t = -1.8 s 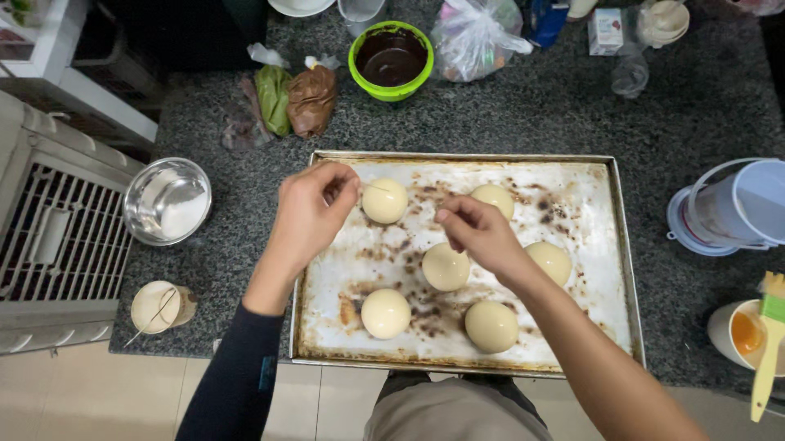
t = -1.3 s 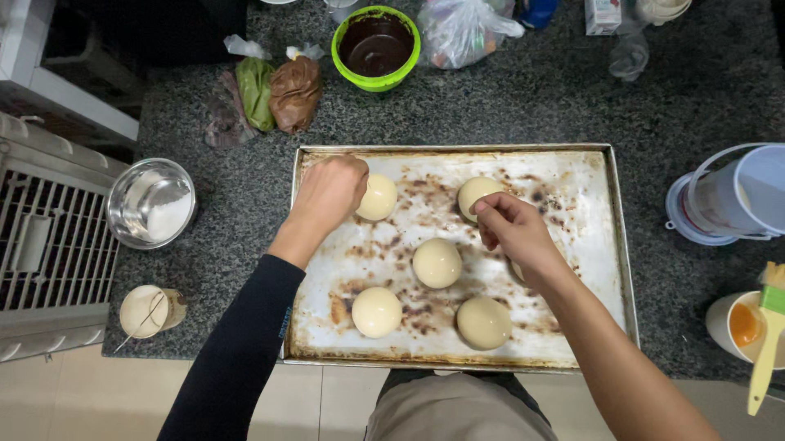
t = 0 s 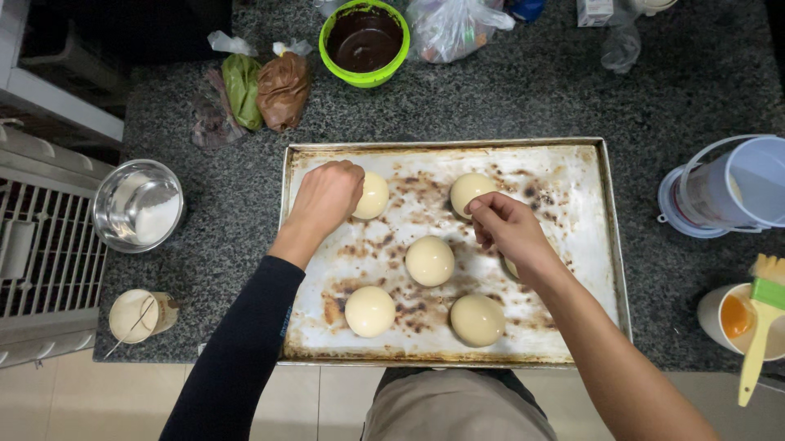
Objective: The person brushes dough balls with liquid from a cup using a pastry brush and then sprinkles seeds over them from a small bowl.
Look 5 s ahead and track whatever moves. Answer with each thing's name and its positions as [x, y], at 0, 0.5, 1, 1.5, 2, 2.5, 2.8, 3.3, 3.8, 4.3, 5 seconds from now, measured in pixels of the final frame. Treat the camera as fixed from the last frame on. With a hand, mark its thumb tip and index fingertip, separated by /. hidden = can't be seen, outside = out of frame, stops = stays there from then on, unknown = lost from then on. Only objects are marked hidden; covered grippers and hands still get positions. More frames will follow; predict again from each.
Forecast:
left hand: [357, 181]/[352, 185] [357, 184]/[354, 188] [466, 170]/[463, 167] [478, 172]/[470, 176] [475, 175]/[469, 179] [474, 176]/[468, 179] [484, 179]/[480, 177] [484, 181]/[479, 183] [596, 230]/[592, 222] [604, 244]/[597, 240] [570, 248]/[562, 250]
right hand: [474, 205]/[470, 215] [486, 207]/[481, 216] [549, 201]/[540, 209] [568, 208]/[556, 217] [574, 213]/[563, 219] [588, 218]/[577, 225] [592, 222]/[580, 230] [609, 238]/[597, 245] [600, 235]/[584, 226] [602, 245]/[591, 246] [619, 243]/[611, 249]

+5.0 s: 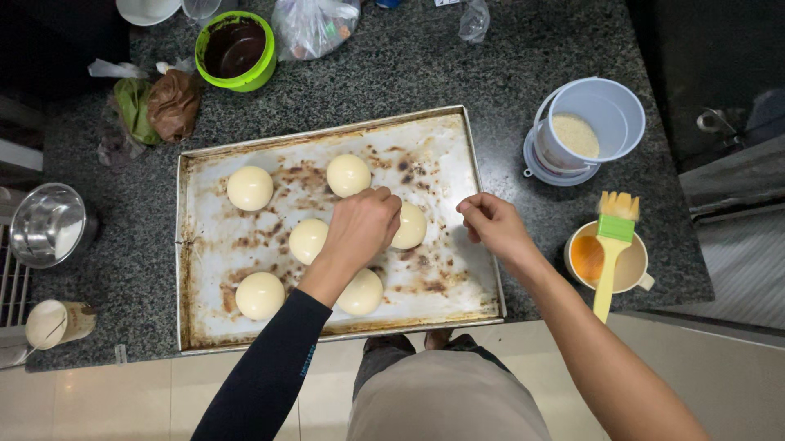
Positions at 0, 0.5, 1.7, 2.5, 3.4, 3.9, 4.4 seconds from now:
left hand: [394, 215]/[388, 217] [397, 216]/[393, 220] [274, 239]/[272, 240] [290, 241]/[287, 244] [194, 300]/[192, 297] [207, 317]/[205, 316] [220, 312]/[217, 315]
right hand: [461, 206]/[460, 213] [464, 208]/[461, 215] [377, 218]/[377, 227] [371, 226]/[371, 237] [306, 246]/[310, 253] [298, 263]/[304, 272] [303, 265]/[309, 273]

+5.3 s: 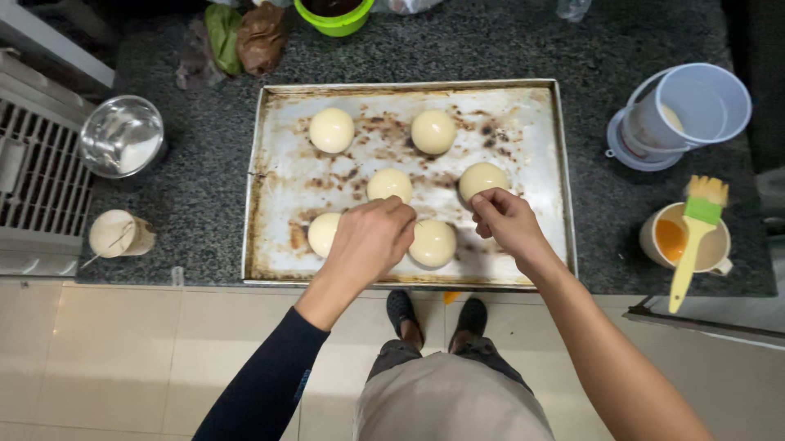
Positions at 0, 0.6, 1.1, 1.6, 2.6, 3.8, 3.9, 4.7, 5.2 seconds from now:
light blue plastic pail of sesame seeds: [689, 110] [689, 110] [689, 110] [689, 110] hidden [681, 108] [675, 98] [474, 105] [416, 118]
left hand: [413, 227]/[409, 223] [442, 237]/[438, 237] [439, 242]/[439, 239] [395, 228]/[387, 225] [153, 297]/[162, 298] [611, 101]/[608, 86] [600, 104]/[595, 91] [478, 119]/[473, 124] [398, 109]/[400, 103]
right hand: [477, 198]/[471, 207] [491, 238]/[493, 241] [490, 239]/[492, 241] [474, 197]/[470, 201] [248, 219]/[255, 221] [734, 111]/[736, 127] [739, 94]/[743, 111] [530, 90]/[548, 106] [451, 97]/[470, 112]

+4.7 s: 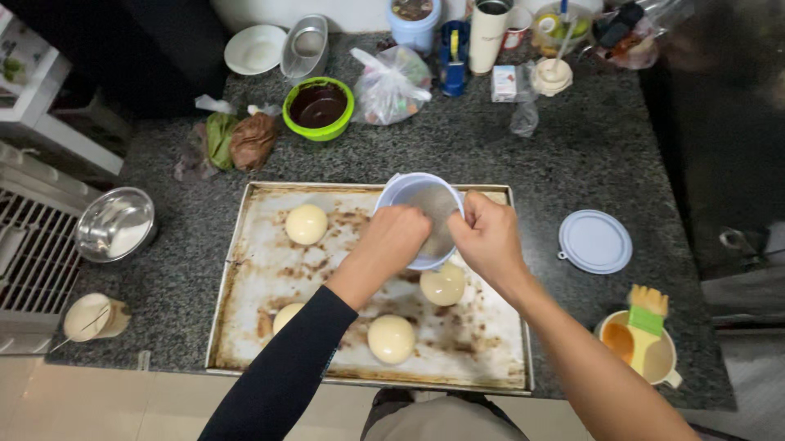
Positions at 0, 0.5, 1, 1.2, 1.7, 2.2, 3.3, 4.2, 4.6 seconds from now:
light blue plastic pail of sesame seeds: [420, 218] [358, 221] [354, 221] [360, 219] [377, 218] [398, 234] [489, 222] [493, 257] [532, 247]
left hand: [419, 233]/[415, 236] [345, 224]/[347, 218] [271, 201]/[274, 198] [269, 199]/[275, 196] [278, 195]/[281, 191] [402, 255]/[398, 259] [386, 203]/[393, 199] [485, 270]/[486, 268] [456, 257]/[460, 250]
right hand: [456, 214]/[472, 228] [393, 214]/[408, 228] [392, 215]/[406, 229] [399, 216]/[412, 229] [415, 215]/[429, 230] [434, 229]/[449, 240] [526, 223]/[540, 239] [526, 251]/[539, 264] [568, 242]/[581, 259]

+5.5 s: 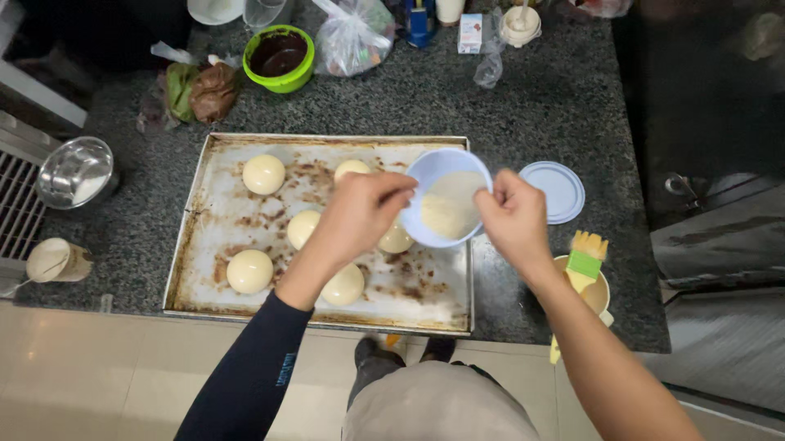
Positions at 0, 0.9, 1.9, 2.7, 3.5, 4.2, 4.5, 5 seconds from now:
light blue plastic pail of sesame seeds: [445, 197] [352, 226] [318, 231] [257, 252] [280, 256] [302, 286] [360, 283] [412, 265]
left hand: [407, 196]/[412, 187] [267, 206]/[273, 198] [262, 225]/[272, 214] [184, 259]/[194, 250] [189, 267]/[193, 263] [324, 297]/[321, 299] [346, 290]/[351, 283] [313, 278]/[316, 272]
right hand: [484, 193]/[500, 208] [385, 217]/[400, 230] [352, 221]/[368, 237] [290, 243]/[303, 257] [316, 250]/[327, 267] [336, 276]/[357, 290] [395, 270]/[414, 284] [451, 260]/[467, 277]

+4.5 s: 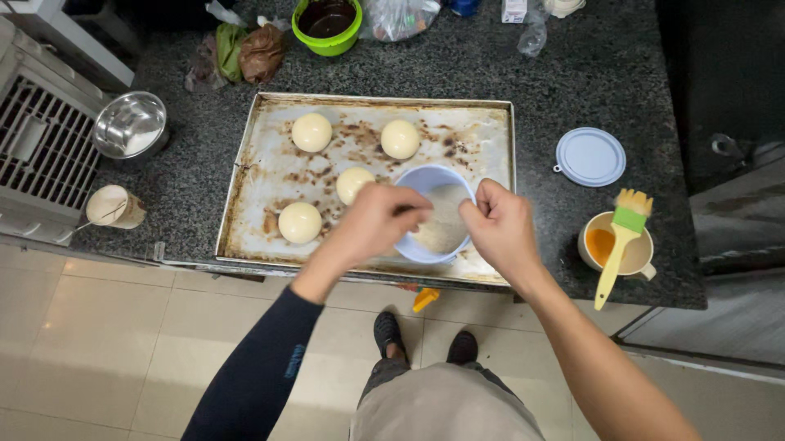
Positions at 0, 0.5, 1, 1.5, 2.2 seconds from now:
light blue plastic pail of sesame seeds: [432, 214] [481, 201] [485, 208] [490, 213] [622, 116]
left hand: [423, 216]/[426, 211] [382, 212]/[382, 208] [382, 212]/[385, 207] [478, 219]/[491, 200] [581, 158]/[606, 137]
right hand: [468, 202]/[486, 215] [521, 196]/[536, 211] [525, 202]/[541, 218] [526, 206]/[541, 219] [668, 119]/[670, 134]

